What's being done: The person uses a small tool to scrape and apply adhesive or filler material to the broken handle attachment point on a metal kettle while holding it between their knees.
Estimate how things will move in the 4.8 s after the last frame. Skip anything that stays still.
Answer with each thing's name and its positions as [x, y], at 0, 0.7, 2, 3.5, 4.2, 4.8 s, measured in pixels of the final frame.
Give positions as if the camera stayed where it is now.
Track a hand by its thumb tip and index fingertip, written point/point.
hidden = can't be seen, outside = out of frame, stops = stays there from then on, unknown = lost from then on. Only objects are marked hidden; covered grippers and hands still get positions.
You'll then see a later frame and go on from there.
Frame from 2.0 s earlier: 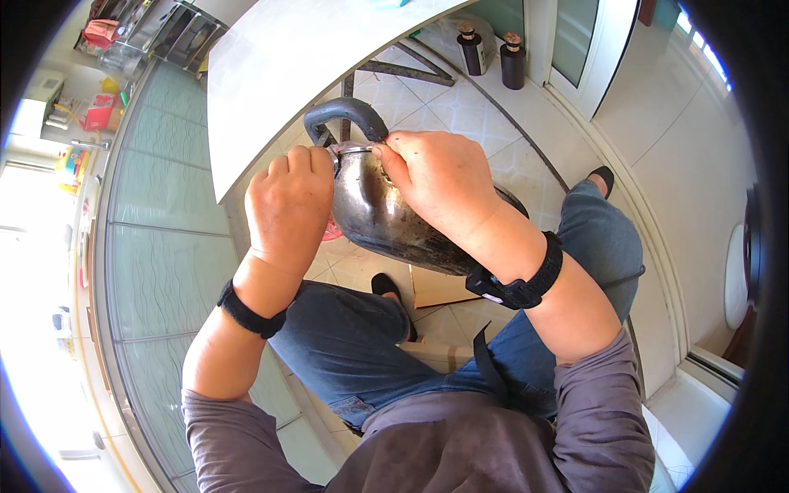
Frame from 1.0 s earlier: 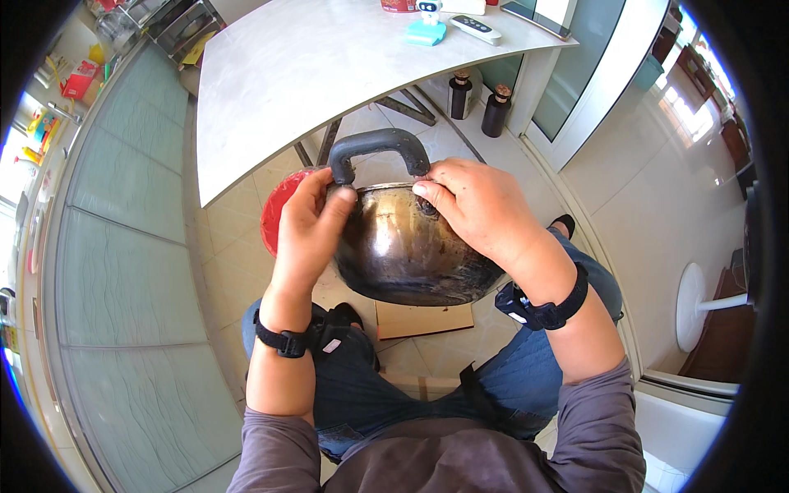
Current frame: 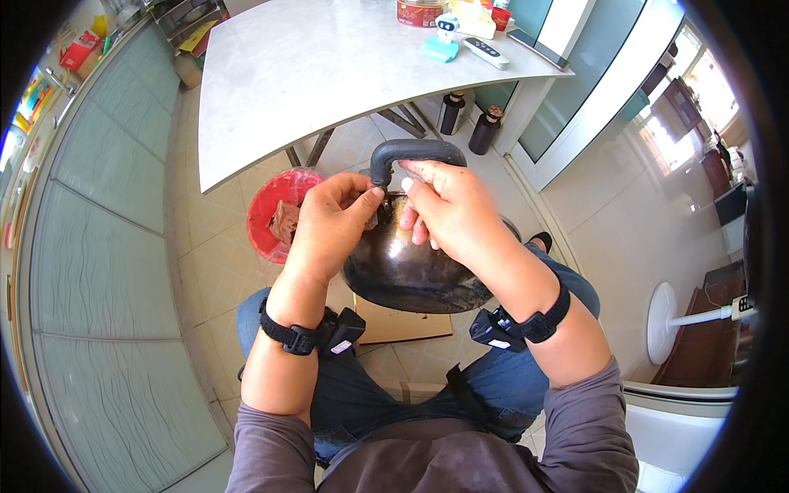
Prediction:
scorched metal pot with black handle: [413, 253] [419, 250] [420, 248] [411, 255] [337, 257] [347, 253]
small flat metal scraper blade: [374, 217] [387, 223] [389, 221] hidden hidden hidden
left hand: [378, 190]/[378, 190] [390, 185]/[390, 192] [388, 182]/[388, 190] [397, 169]/[393, 175] [410, 174]/[395, 176] [423, 182]/[421, 171]
right hand: [412, 183]/[404, 169] [404, 169]/[400, 175] [405, 161]/[398, 166] [342, 197]/[360, 213] [252, 233]/[261, 219] [271, 209]/[273, 209]

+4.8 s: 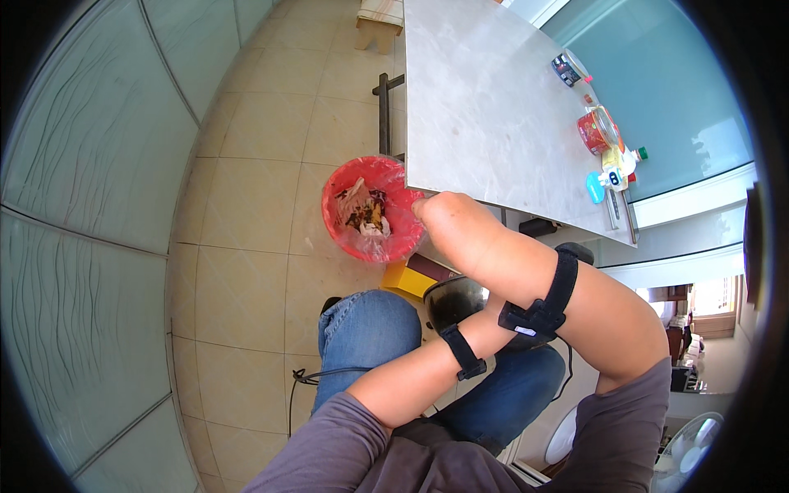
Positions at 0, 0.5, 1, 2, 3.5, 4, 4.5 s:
scorched metal pot with black handle: [456, 299] [458, 300] [455, 300] [453, 299] [532, 331] [531, 330] [539, 336]
left hand: [557, 296]/[555, 284] [555, 297]/[559, 279] [552, 296]/[563, 271] [549, 292]/[559, 271] [530, 282]/[523, 280] [524, 278]/[517, 279] [534, 287]/[527, 290]
right hand: [429, 227]/[424, 225] [421, 225]/[424, 222] [419, 235]/[433, 230] [418, 233]/[431, 229] [564, 274]/[579, 266] [575, 274]/[579, 254] [562, 274]/[581, 271]

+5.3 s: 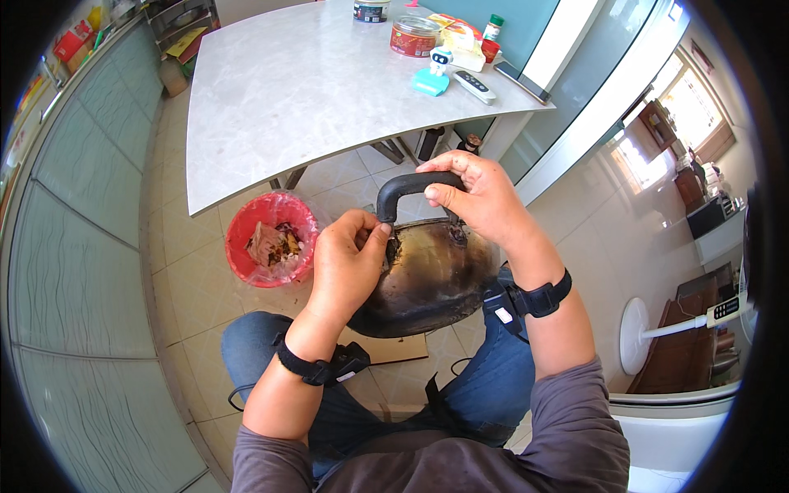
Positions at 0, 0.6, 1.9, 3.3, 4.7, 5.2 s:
scorched metal pot with black handle: [425, 274] [418, 281] [415, 287] [412, 281] stops
left hand: [384, 225]/[378, 234] [388, 235]/[380, 240] [384, 222]/[368, 226] [377, 217]/[366, 225] [368, 213]/[357, 224] [370, 217]/[360, 226]
right hand: [425, 193]/[418, 174] [398, 206]/[431, 183] [428, 170]/[432, 187] [437, 224]/[434, 182] [443, 222]/[443, 226] [438, 232]/[437, 230]

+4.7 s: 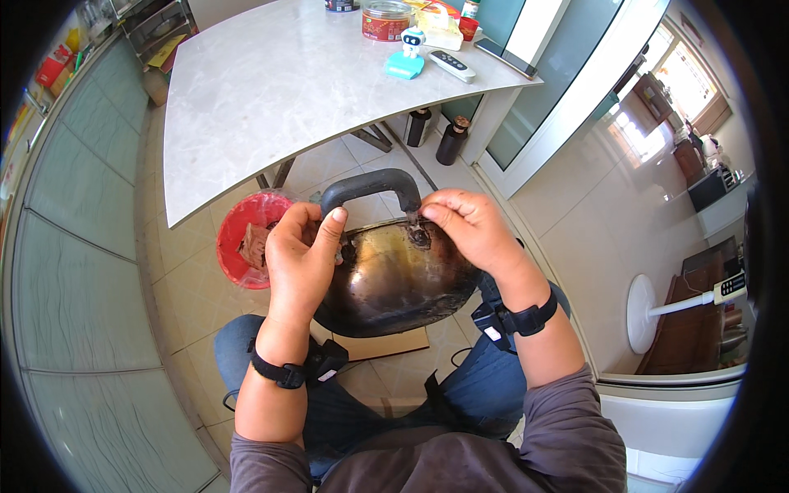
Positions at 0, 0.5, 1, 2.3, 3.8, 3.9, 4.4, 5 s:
scorched metal pot with black handle: [394, 275] [393, 276] [393, 272] [395, 267] [425, 234] [424, 231] [413, 256] [384, 237]
small flat metal scraper blade: [339, 255] [340, 257] [346, 246] hidden [438, 254] [436, 253] [399, 302] [370, 283]
left hand: [341, 210]/[332, 221] [343, 213]/[336, 223] [343, 216]/[343, 216] [349, 241]/[343, 241] [432, 272]/[431, 237] [434, 271]/[432, 239] [401, 260]/[387, 243] [363, 247]/[357, 230]
right hand: [423, 212]/[424, 216] [418, 223]/[418, 220] [420, 224]/[428, 220] [425, 207]/[434, 189] [489, 228]/[478, 208] [484, 228]/[474, 208] [422, 230]/[407, 214] [402, 258]/[415, 214]

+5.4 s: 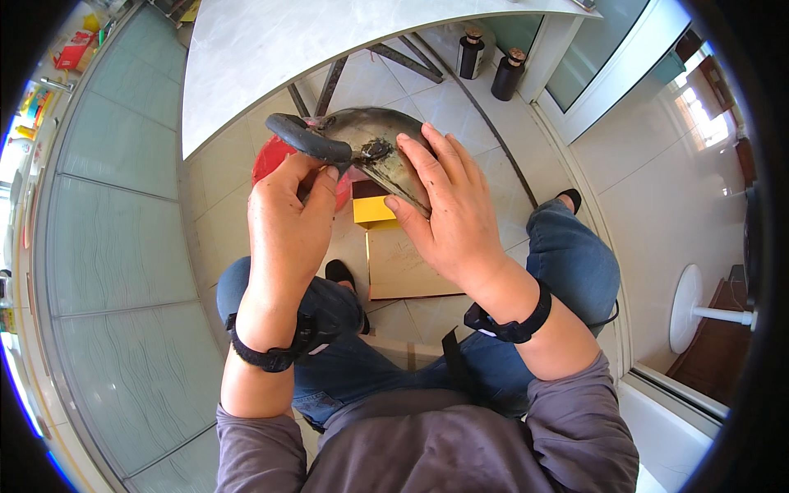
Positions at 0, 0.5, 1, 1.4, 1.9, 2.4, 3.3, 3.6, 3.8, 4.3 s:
scorched metal pot with black handle: [385, 158] [381, 161] [391, 166] [391, 165] [394, 164] [394, 165] [399, 161] [400, 159] [405, 155] [398, 160]
small flat metal scraper blade: [360, 195] [333, 175] [337, 176] [340, 176] [339, 175] [344, 179] [340, 194] [354, 189] [344, 189] hidden
left hand: [331, 172]/[334, 166] [330, 175]/[323, 165] [339, 173]/[334, 170] [342, 187]/[337, 179] [333, 173]/[328, 167] [337, 184]/[333, 176] [331, 205]/[328, 182] [345, 203]/[344, 180] [335, 203]/[332, 177] [338, 176]/[345, 159]
right hand: [391, 203]/[408, 141] [380, 202]/[399, 140] [372, 200]/[402, 141] [373, 200]/[404, 141] [380, 199]/[408, 139] [383, 202]/[411, 140] unknown

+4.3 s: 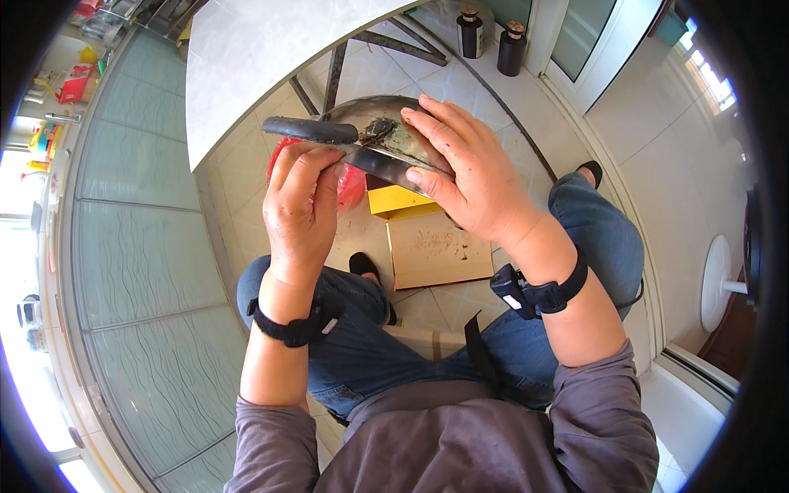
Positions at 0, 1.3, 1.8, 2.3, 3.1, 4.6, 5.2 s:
scorched metal pot with black handle: [392, 145] [403, 138] [404, 136] [408, 133] [408, 137] [413, 128] [412, 122]
small flat metal scraper blade: hidden hidden hidden [368, 145] [370, 148] hidden [364, 170]
left hand: [334, 168]/[338, 150] [336, 169]/[353, 139] [344, 180]/[362, 142] [342, 180]/[356, 140] [344, 185]/[355, 147] [322, 178]/[333, 145] [356, 180]/[356, 169]
right hand: [414, 171]/[416, 110] [421, 168]/[423, 108] [406, 175]/[417, 113] [403, 176]/[421, 114] [396, 178]/[417, 116] [408, 174]/[430, 109] [417, 166]/[440, 108]

